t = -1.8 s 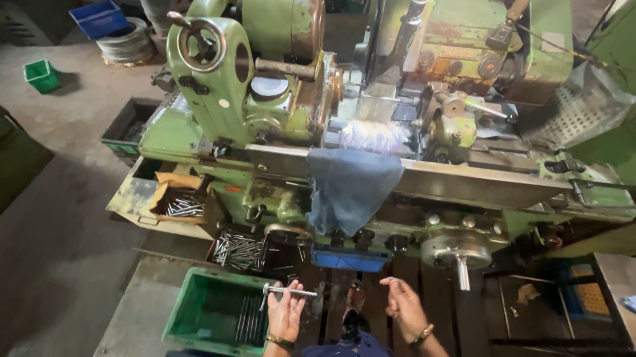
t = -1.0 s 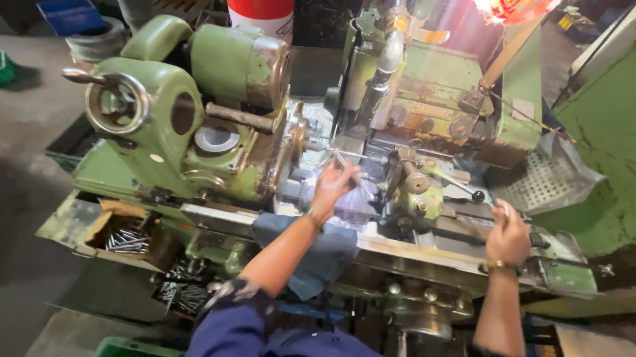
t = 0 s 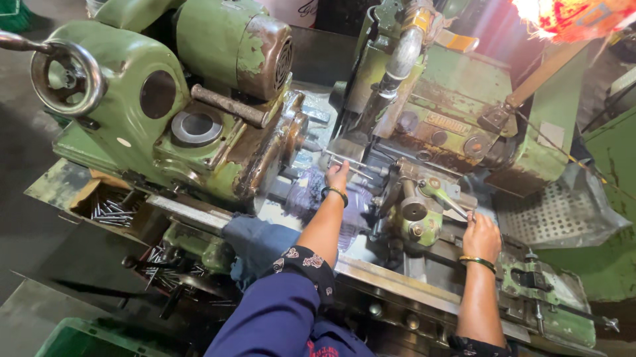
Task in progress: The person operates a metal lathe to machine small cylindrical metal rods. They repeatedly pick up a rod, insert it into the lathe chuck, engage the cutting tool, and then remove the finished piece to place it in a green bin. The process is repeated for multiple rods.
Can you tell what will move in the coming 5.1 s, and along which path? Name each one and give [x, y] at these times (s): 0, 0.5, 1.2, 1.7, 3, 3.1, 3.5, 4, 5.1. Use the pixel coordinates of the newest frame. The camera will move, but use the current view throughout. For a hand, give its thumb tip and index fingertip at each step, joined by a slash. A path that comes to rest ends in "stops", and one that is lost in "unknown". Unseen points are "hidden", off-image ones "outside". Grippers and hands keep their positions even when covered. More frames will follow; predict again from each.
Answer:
slim steel rod: [351, 169] [354, 166] [346, 156] [351, 163] [348, 158] [348, 159] [349, 163] [349, 163] hidden
slim steel rod: [347, 159] [350, 159] [352, 153] [340, 177] [341, 177] [342, 180] [363, 174] [250, 218] [170, 352]
metal ring clamp with pin: [325, 152] [327, 151] [330, 144] [328, 160] [324, 161] [326, 163] [299, 172] [238, 191] outside
tailstock lever with black knob: [449, 202] [451, 201] [447, 201] [448, 204] [451, 205] [450, 206] [459, 215] stops
left hand: [348, 157]/[347, 166] [351, 155]/[349, 161] [345, 142]/[346, 144] [345, 148]/[338, 152] [340, 151]/[340, 151] [340, 149]/[340, 152] [351, 146]/[350, 141] [255, 190]/[256, 180] [180, 349]/[171, 348]
right hand: [469, 216]/[473, 216] [472, 217]/[474, 214] [464, 219]/[468, 220] [465, 221]/[469, 225] [466, 220]/[470, 218] [476, 221]/[478, 217] outside [468, 347]/[452, 342] [213, 324]/[202, 335]

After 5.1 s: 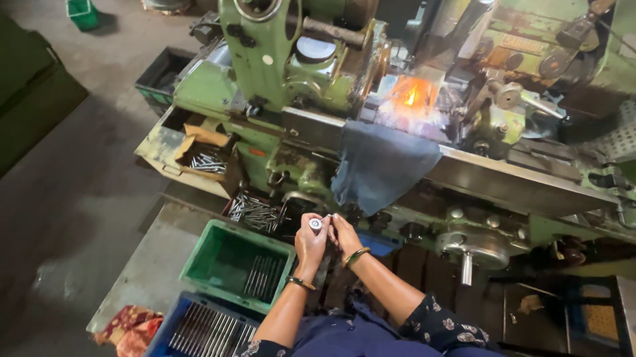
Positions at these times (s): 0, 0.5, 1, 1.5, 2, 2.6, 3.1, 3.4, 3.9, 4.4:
slim steel rod: [315, 226] [299, 245] [307, 239] [266, 267] [274, 278] stops
slim steel rod: hidden hidden hidden hidden hidden [232, 335] [191, 319] [250, 258] [335, 252] [337, 251]
metal ring clamp with pin: [316, 224] [300, 243] [307, 237] [334, 228] [333, 230] [330, 240] [334, 246] [328, 243] [337, 247] [339, 249]
left hand: [327, 217]/[318, 220] [312, 233]/[304, 240] [316, 233]/[305, 230] [271, 261]/[271, 249] [207, 289]/[208, 284] [226, 313]/[225, 311] [192, 309]/[185, 308] [254, 245]/[257, 245] [322, 239]/[342, 233] [327, 237]/[345, 249]
right hand: [336, 214]/[328, 223] [321, 238]/[318, 246] [330, 237]/[327, 237] [351, 229]/[345, 232] [349, 229]/[345, 234] [347, 239]/[347, 245] [352, 247]/[348, 248] [347, 245]/[342, 246] [354, 251]/[350, 250] [355, 256]/[349, 254]

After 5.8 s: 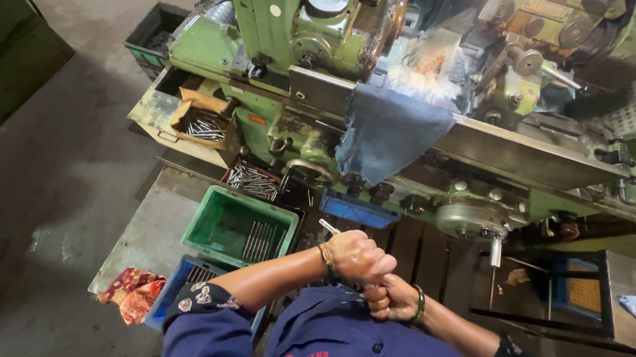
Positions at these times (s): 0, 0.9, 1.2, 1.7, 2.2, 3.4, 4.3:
slim steel rod: [340, 236] [334, 203] [342, 200] [342, 195] [411, 91] [446, 61] [445, 63]
metal ring clamp with pin: hidden [315, 199] [328, 195] [318, 184] [383, 75] [428, 55] [424, 57]
tailstock lever with black knob: [560, 76] [560, 76] [560, 76] [560, 76] [560, 76] [541, 81] [543, 82]
left hand: [381, 271]/[373, 264] [322, 200]/[328, 195] [330, 197]/[338, 192] [330, 189]/[335, 185] [402, 85]/[401, 85] [440, 51]/[439, 58] [438, 54]/[437, 60]
right hand: [367, 277]/[382, 286] [408, 240]/[389, 249] [411, 242]/[392, 251] [415, 233]/[400, 239] [578, 138]/[568, 134] [560, 87]/[564, 90] [562, 89]/[565, 91]

